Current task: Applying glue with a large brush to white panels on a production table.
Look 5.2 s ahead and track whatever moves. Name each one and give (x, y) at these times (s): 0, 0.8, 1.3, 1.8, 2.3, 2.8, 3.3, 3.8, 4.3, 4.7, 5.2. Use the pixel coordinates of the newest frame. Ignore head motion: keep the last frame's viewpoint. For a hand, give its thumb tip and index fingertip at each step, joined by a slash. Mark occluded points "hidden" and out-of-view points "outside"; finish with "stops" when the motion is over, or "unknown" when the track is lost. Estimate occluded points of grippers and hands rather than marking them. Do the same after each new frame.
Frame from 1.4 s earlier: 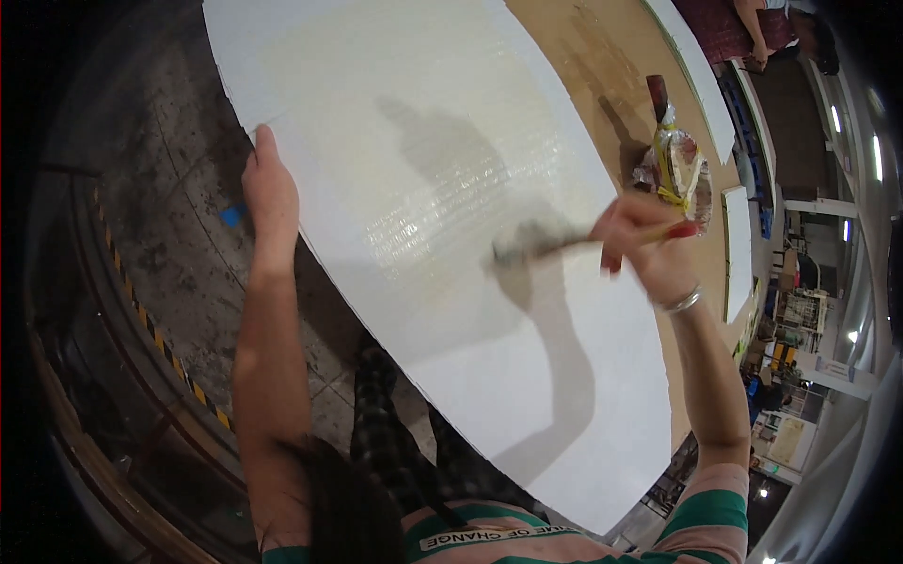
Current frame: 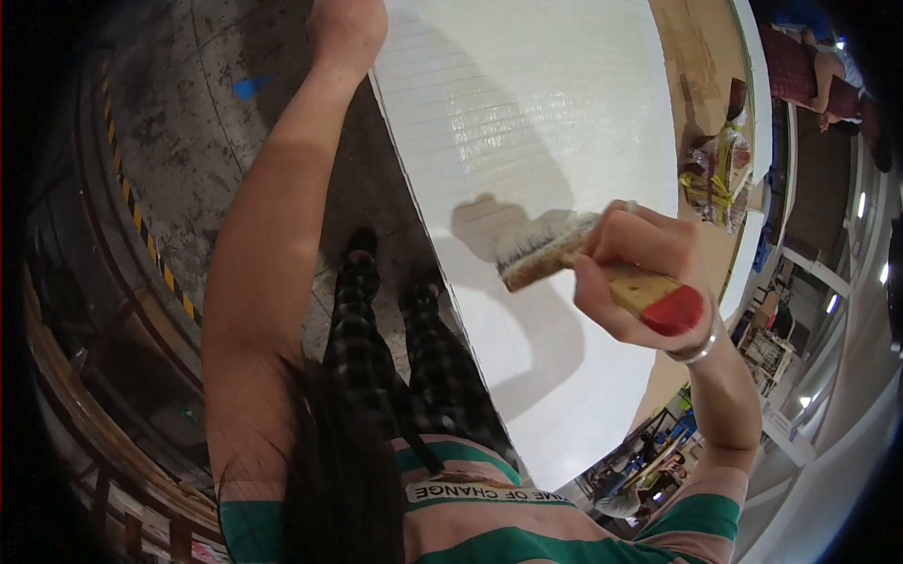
large glue brush with red-tipped wooden handle: (586, 261) (695, 293) (795, 233) (741, 193) (759, 214) (748, 211) (709, 300) (617, 380) (616, 345) (615, 354) (660, 271)
left hand: outside outside (342, 178)/(331, 159) (365, 173)/(336, 152) unknown
right hand: (586, 246)/(624, 258) (746, 289)/(725, 290) (833, 243)/(806, 234) (773, 192)/(750, 191) (795, 238)/(769, 219) (783, 248)/(763, 225) (762, 307)/(738, 303) (617, 396)/(623, 386) (620, 352)/(624, 347) (623, 338)/(629, 343) (665, 277)/(665, 287)

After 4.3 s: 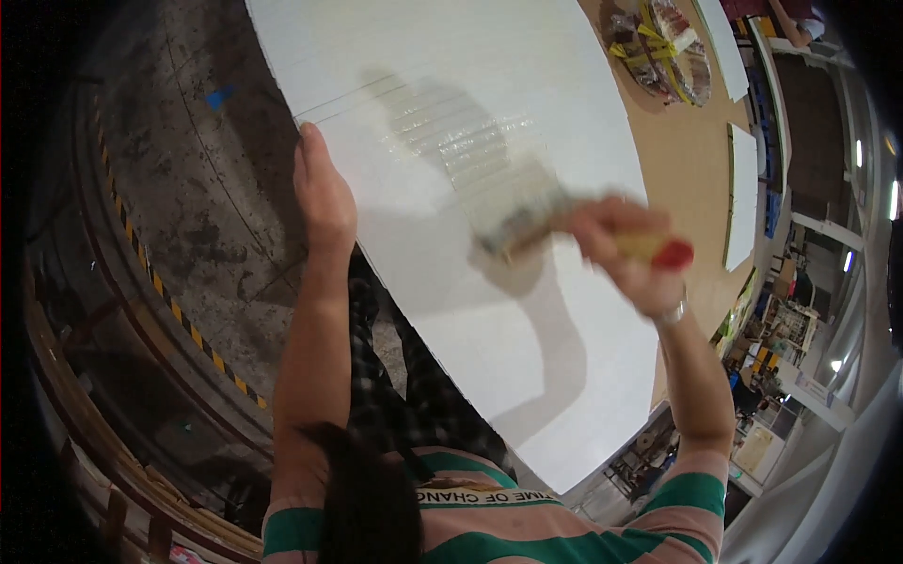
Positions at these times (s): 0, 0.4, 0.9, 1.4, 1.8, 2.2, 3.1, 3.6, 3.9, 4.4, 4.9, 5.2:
large glue brush with red-tipped wooden handle: (567, 226) (562, 228) (565, 76) (526, 122) (518, 6) (542, 40) (442, 32) (463, 167) (472, 171) (504, 201) (483, 224) (503, 236)
left hand: (307, 125)/(331, 118) (312, 129)/(340, 123) (322, 130)/(355, 130) (324, 141)/(355, 140) (332, 139)/(363, 134) (337, 135)/(364, 131) (340, 123)/(365, 125) (330, 118)/(359, 117) (331, 114)/(357, 115) (321, 104)/(335, 102) (316, 98)/(338, 94) (312, 95)/(329, 93)
right hand: (574, 230)/(582, 230) (562, 196)/(582, 213) (570, 76)/(585, 98) (527, 77)/(551, 102) outside/(538, 1) (559, 16)/(567, 42) (446, 23)/(495, 53) (467, 156)/(514, 163) (474, 172)/(523, 182) (506, 194)/(540, 198) (495, 256)/(530, 254) (503, 270)/(537, 274)

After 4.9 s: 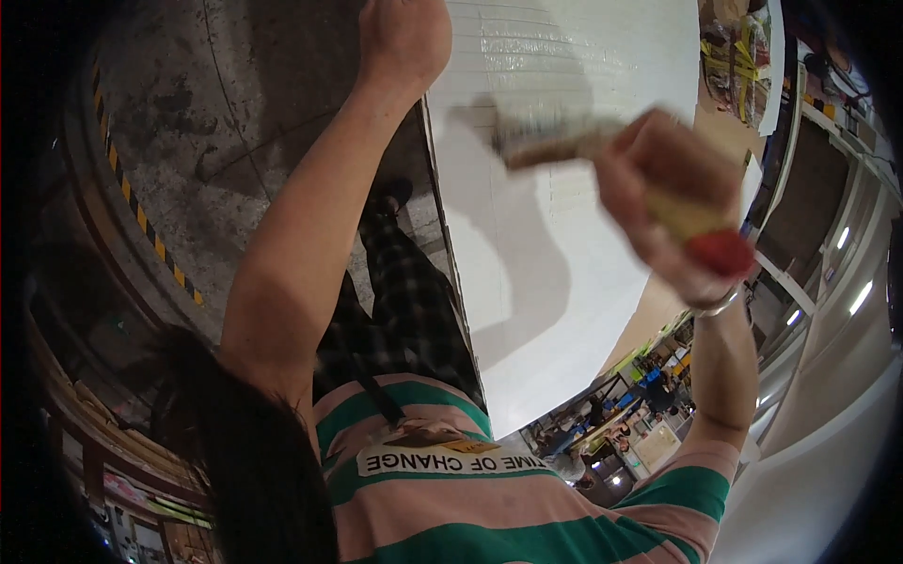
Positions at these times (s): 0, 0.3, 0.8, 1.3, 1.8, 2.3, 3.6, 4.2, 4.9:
large glue brush with red-tipped wooden handle: (600, 145) (610, 165) (597, 269) (610, 231) (679, 203) (715, 93) (726, 87) (722, 93) (669, 181)
left hand: outside outside outside outside outside outside/(360, 3) (320, 17)/(322, 26) (315, 9)/(309, 20) (302, 20)/(290, 20)
right hand: (612, 183)/(631, 193) (601, 199)/(627, 215) (596, 280)/(624, 282) (601, 267)/(628, 280) (689, 198)/(686, 216) (718, 107)/(712, 126) (739, 73)/(730, 86) (739, 80)/(722, 90) (683, 176)/(674, 177)

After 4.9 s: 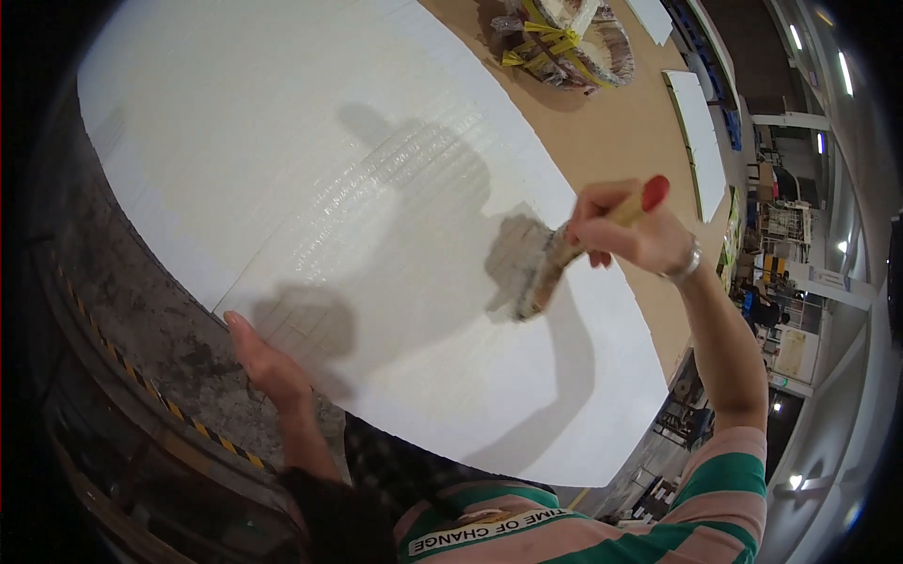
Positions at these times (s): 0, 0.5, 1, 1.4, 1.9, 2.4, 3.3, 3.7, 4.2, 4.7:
large glue brush with red-tipped wooden handle: (571, 248) (555, 160) (584, 210) (598, 238) (586, 178) (589, 213) (585, 299) (504, 124) (454, 136) (337, 17)
left hand: (234, 323)/(230, 308) (207, 329)/(219, 301) (203, 326)/(213, 299) (199, 323)/(211, 298) unknown
right hand: (580, 234)/(578, 234) (571, 152)/(557, 166) (597, 190)/(588, 203) (604, 220)/(601, 230) (605, 164)/(593, 176) (614, 201)/(613, 214) (586, 281)/(603, 287) (508, 88)/(523, 121) (442, 102)/(452, 120) outside/(376, 6)

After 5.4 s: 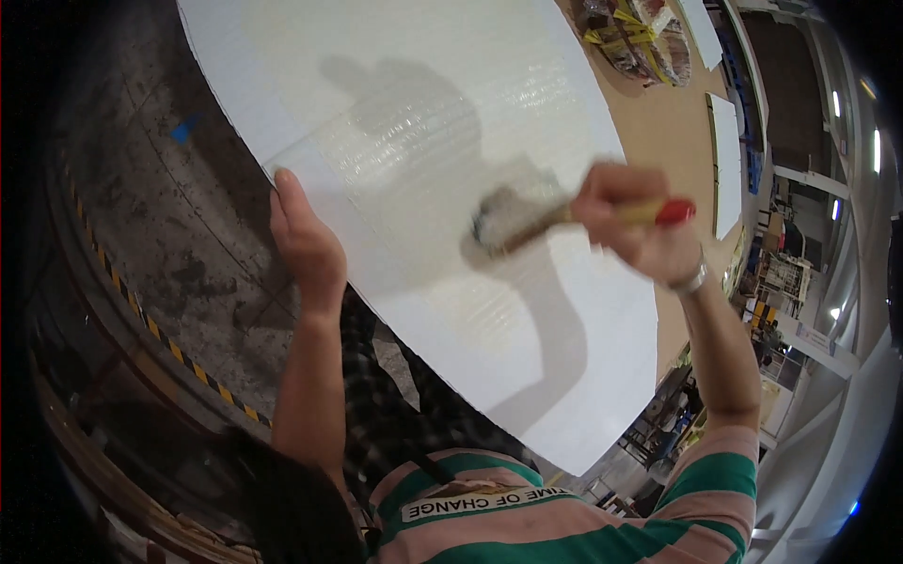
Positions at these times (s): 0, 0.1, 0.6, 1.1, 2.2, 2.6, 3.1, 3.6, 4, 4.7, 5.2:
large glue brush with red-tipped wooden handle: (567, 214) (600, 249) (617, 266) (542, 289) (550, 360) (548, 356) (609, 341) (630, 328) (580, 368) (619, 285) (654, 307)
left hand: (280, 172)/(293, 160) (268, 169)/(290, 152) (277, 193)/(306, 168) (361, 285)/(370, 248) (368, 274)/(382, 244) (366, 272)/(380, 242) (348, 278)/(361, 249) (331, 279)/(330, 254) (335, 287)/(335, 261) (334, 285)/(339, 257) unknown
right hand: (587, 208)/(598, 217) (599, 242)/(612, 250) (632, 277)/(639, 290) (536, 281)/(557, 283) (555, 369)/(590, 364) (556, 375)/(577, 372) (604, 348)/(621, 345) (643, 354)/(645, 336) (575, 364)/(580, 361) (621, 282)/(623, 286) (658, 306)/(654, 312)

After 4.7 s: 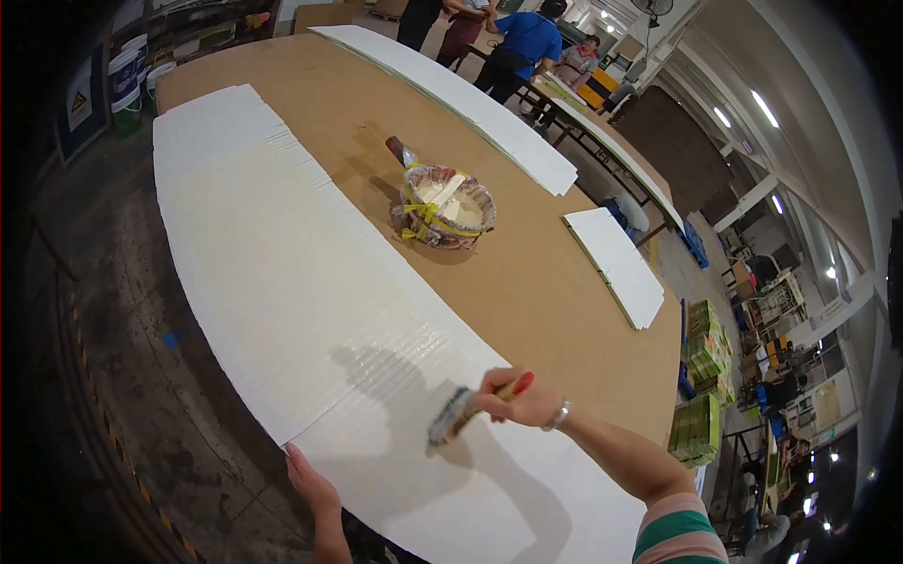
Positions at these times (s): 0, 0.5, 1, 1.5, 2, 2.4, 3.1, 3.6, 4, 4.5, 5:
large glue brush with red-tipped wooden handle: (480, 405) (501, 404) (499, 394) (501, 396) (459, 333) (469, 341) (484, 368) (482, 346) (492, 360) (525, 414) (534, 420)
right hand: (477, 401)/(487, 406) (499, 401)/(509, 410) (501, 390)/(509, 398) (508, 386)/(512, 394) (468, 332)/(464, 334) (471, 343)/(472, 350) (484, 356)/(487, 366) (488, 335)/(488, 348) (500, 352)/(501, 365) (534, 393)/(535, 406) (535, 401)/(543, 415)

